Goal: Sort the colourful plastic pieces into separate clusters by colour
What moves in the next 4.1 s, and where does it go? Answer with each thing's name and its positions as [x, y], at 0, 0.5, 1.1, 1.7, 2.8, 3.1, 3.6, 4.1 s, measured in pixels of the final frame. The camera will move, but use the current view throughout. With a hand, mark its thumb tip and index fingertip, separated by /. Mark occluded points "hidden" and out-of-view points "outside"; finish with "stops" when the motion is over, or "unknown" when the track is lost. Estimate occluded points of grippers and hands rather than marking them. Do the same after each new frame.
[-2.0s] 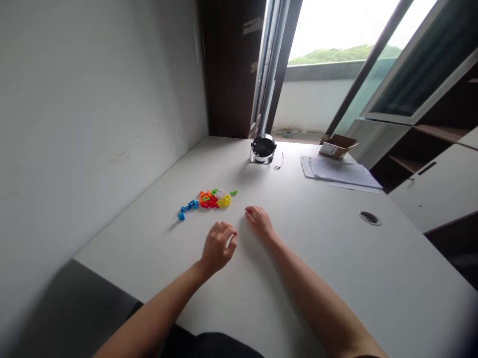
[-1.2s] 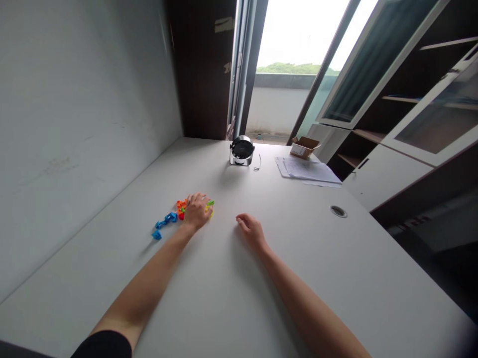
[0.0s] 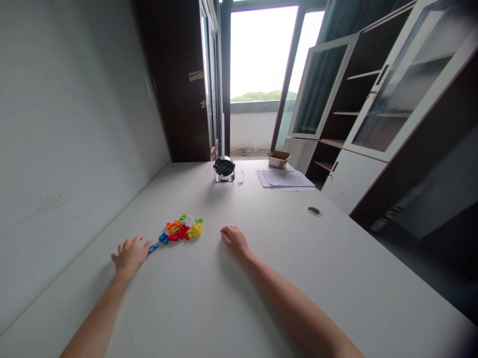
pile of colourful plastic pieces: [180, 230] [180, 230] [180, 230] [180, 230] [180, 230] [180, 230] [179, 230] [201, 228]
left hand: [149, 241]/[144, 240] [182, 232]/[182, 223] [226, 260]/[225, 236] unknown
right hand: [224, 235]/[221, 235] [225, 234]/[221, 234] [234, 259]/[233, 238] [233, 263]/[233, 239] [232, 260]/[233, 238] stops

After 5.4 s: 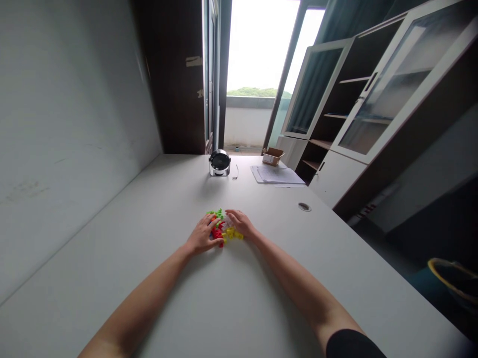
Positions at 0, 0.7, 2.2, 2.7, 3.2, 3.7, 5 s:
yellow plastic piece: hidden hidden [238, 228] [240, 226] [237, 226] [253, 214] [252, 210]
left hand: [224, 241]/[222, 220] [222, 217]/[221, 210] [227, 227]/[228, 223] [236, 230]/[235, 229] [232, 229]/[234, 226] [232, 233]/[236, 228] [231, 234]/[237, 230]
right hand: [230, 214]/[225, 211] [237, 227]/[234, 223] [244, 230]/[243, 230] [241, 229]/[242, 229] [241, 230]/[238, 227] [256, 217]/[256, 216] [246, 224]/[245, 219]

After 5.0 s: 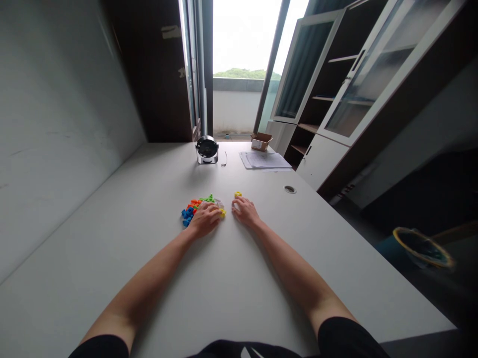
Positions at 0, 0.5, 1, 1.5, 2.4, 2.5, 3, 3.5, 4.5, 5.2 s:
right hand: [233, 209]/[232, 204] [235, 206]/[232, 204] [226, 217]/[226, 213] [226, 216]/[222, 210] stops

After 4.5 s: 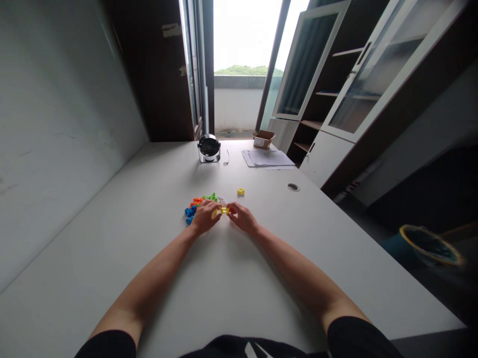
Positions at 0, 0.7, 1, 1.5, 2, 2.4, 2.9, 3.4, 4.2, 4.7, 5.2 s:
yellow plastic piece: [225, 211] [225, 209] [224, 209] [225, 209] [226, 208] [225, 209] [224, 209] [242, 201] [242, 195] stops
right hand: [229, 214]/[227, 209] [229, 213]/[227, 208] [228, 214]/[227, 211] [227, 214]/[229, 209] [230, 212]/[229, 207] [228, 214]/[227, 209] [228, 214]/[226, 208] [246, 203]/[245, 197] [239, 206]/[239, 199] stops

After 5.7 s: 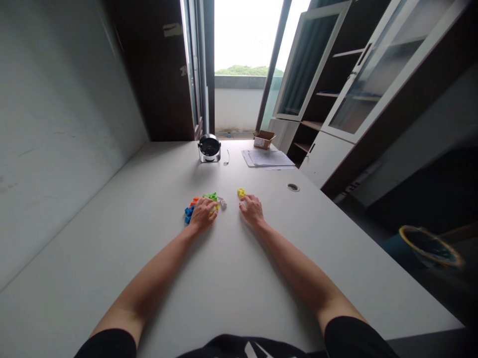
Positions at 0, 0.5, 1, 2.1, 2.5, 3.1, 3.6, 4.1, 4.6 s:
right hand: [242, 204]/[241, 201] [242, 204]/[241, 202] [243, 200]/[244, 190] [241, 196]/[240, 194] [242, 196]/[238, 193] [242, 196]/[239, 192] [240, 200]/[238, 193] [234, 197]/[231, 194] [221, 209]/[220, 206]

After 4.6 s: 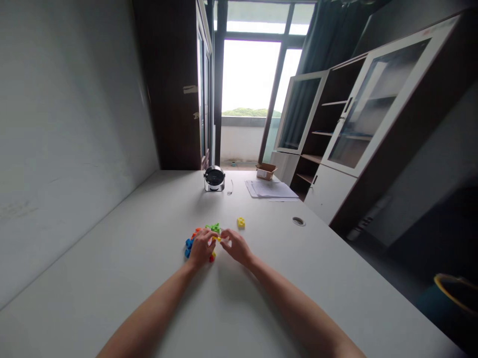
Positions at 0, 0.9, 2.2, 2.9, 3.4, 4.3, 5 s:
right hand: [223, 242]/[222, 239] [221, 238]/[220, 238] [225, 242]/[223, 242] [225, 242]/[227, 245] [225, 238]/[225, 246] [225, 236]/[226, 249] [223, 241]/[223, 241]

